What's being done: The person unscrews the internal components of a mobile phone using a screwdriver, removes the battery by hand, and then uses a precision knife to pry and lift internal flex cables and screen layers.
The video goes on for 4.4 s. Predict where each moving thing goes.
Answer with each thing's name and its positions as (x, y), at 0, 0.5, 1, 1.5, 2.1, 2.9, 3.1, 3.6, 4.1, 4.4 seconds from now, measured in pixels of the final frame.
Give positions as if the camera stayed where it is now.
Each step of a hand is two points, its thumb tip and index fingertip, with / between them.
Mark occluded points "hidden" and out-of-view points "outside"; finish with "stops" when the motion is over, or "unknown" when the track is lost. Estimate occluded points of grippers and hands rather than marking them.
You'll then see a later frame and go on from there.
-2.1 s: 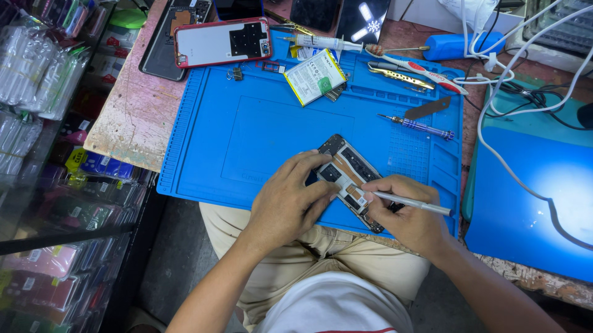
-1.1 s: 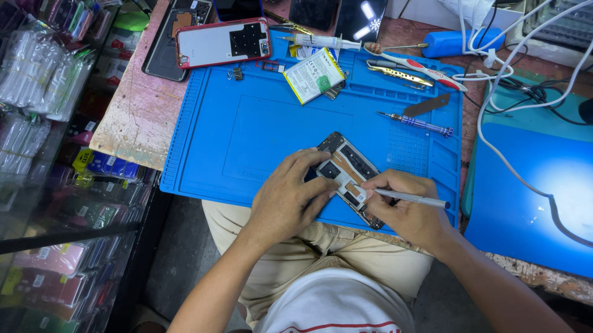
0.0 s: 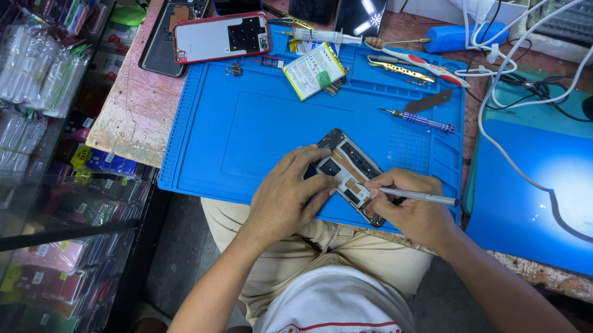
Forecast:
silver precision knife: (413, 195) (414, 196) (417, 196) (420, 187) (407, 193) (403, 198) (402, 199) (408, 200) (412, 203) (414, 203)
right hand: (371, 192)/(371, 187) (372, 193)/(371, 186) (376, 195)/(376, 193) (381, 197)/(378, 197) (366, 195)/(366, 188) (365, 197)/(364, 190) (365, 199)/(364, 191) (371, 199)/(369, 193) (374, 202)/(372, 195) (374, 205)/(373, 198)

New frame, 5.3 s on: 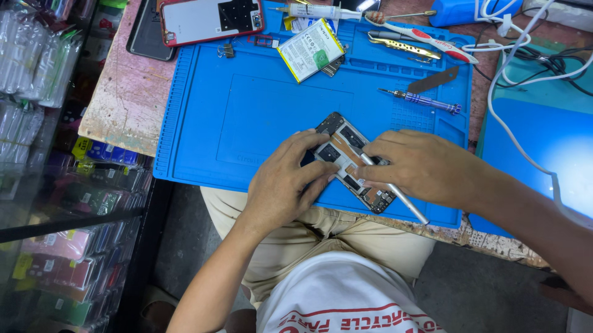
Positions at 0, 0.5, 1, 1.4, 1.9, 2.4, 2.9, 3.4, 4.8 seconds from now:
opened phone chassis: (350, 162) (350, 162) (350, 162) (353, 160) (355, 160) (355, 160) (359, 159) (357, 159) (370, 159)
silver precision knife: (393, 187) (388, 180) (390, 180) (399, 173) (391, 181) (390, 181) (420, 129) stops
left hand: (329, 181)/(332, 168) (330, 181)/(333, 169) (347, 181)/(344, 154) (350, 173)/(352, 160) (347, 169)/(347, 159) (347, 182)/(349, 174) (198, 130)/(182, 142) (331, 171)/(322, 126) (335, 174)/(365, 117)
right hand: (381, 183)/(354, 175) (366, 177)/(356, 163) (362, 180)/(359, 166) (372, 169)/(372, 157) (372, 174)/(367, 165) (370, 175)/(368, 165) (435, 115)/(423, 83) (391, 190)/(372, 184) (382, 209)/(396, 180)

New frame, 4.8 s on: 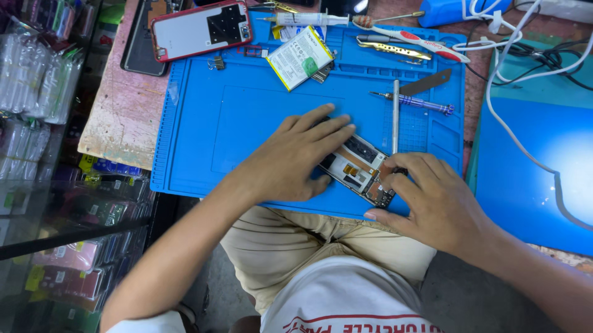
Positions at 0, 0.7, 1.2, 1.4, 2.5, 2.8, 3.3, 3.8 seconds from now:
opened phone chassis: (357, 166) (381, 83) (389, 86) (386, 87) (406, 69) (420, 62) (451, 56) (398, 130)
phone screen panel with orange flex cable: hidden hidden hidden hidden (380, 94) (369, 92) (348, 76) (312, 73)
left hand: (324, 182)/(350, 125) (363, 90)/outside (389, 105)/(353, 23) (389, 107)/(351, 26) (356, 79)/(349, 26) (340, 69)/(353, 37) (308, 57)/(328, 35) (260, 34)/(287, 27)
right hand: (370, 216)/(383, 187) (397, 124)/(391, 95) (405, 125)/(397, 101) (404, 125)/(395, 102) (431, 103)/(419, 81) (453, 86)/(431, 68) (513, 51)/(463, 42) (429, 106)/(405, 126)

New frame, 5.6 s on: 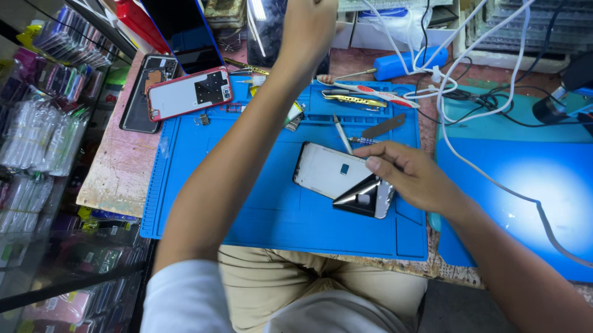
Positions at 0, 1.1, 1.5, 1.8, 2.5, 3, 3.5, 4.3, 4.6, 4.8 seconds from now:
opened phone chassis: (343, 179) (266, 210) (316, 204) (306, 202) (318, 195) stops
silver precision knife: (344, 138) (344, 138) (318, 161) (312, 147) (346, 128) (330, 89) hidden hidden hidden hidden
purple precision screwdriver: (363, 141) (363, 141) (363, 141) (357, 140) (346, 139) (351, 119) (354, 101) stops
right hand: (372, 164)/(357, 155) (353, 194)/(360, 182) (336, 159)/(353, 152) (323, 154)/(337, 147) (357, 131)/(365, 121) (343, 102)/(353, 88) (315, 155)/(315, 147) (309, 157)/(310, 150) stops

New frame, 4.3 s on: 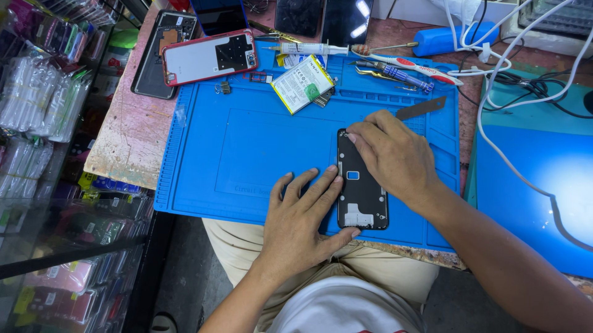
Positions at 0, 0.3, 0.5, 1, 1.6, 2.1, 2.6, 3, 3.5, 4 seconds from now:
opened phone chassis: (362, 179) (362, 180) (362, 181) (361, 181) (359, 175) (358, 180) (357, 178) (357, 178) (360, 181) (380, 165)
left hand: (357, 235)/(336, 181) (355, 234)/(328, 176) (354, 234)/(334, 178) (354, 236)/(334, 179) (352, 237)/(333, 179) (351, 234)/(332, 179) (345, 234)/(330, 180) (343, 233)/(329, 180) (352, 236)/(328, 171) (346, 217)/(347, 147)
right hand: (351, 138)/(352, 131) (351, 139)/(352, 132) (350, 140)/(352, 135) (349, 151)/(348, 144) (349, 191)/(347, 181) (354, 226)/(349, 212) (359, 234)/(349, 216) (366, 240)/(349, 224) (390, 201)/(381, 192) (418, 186)/(415, 172)

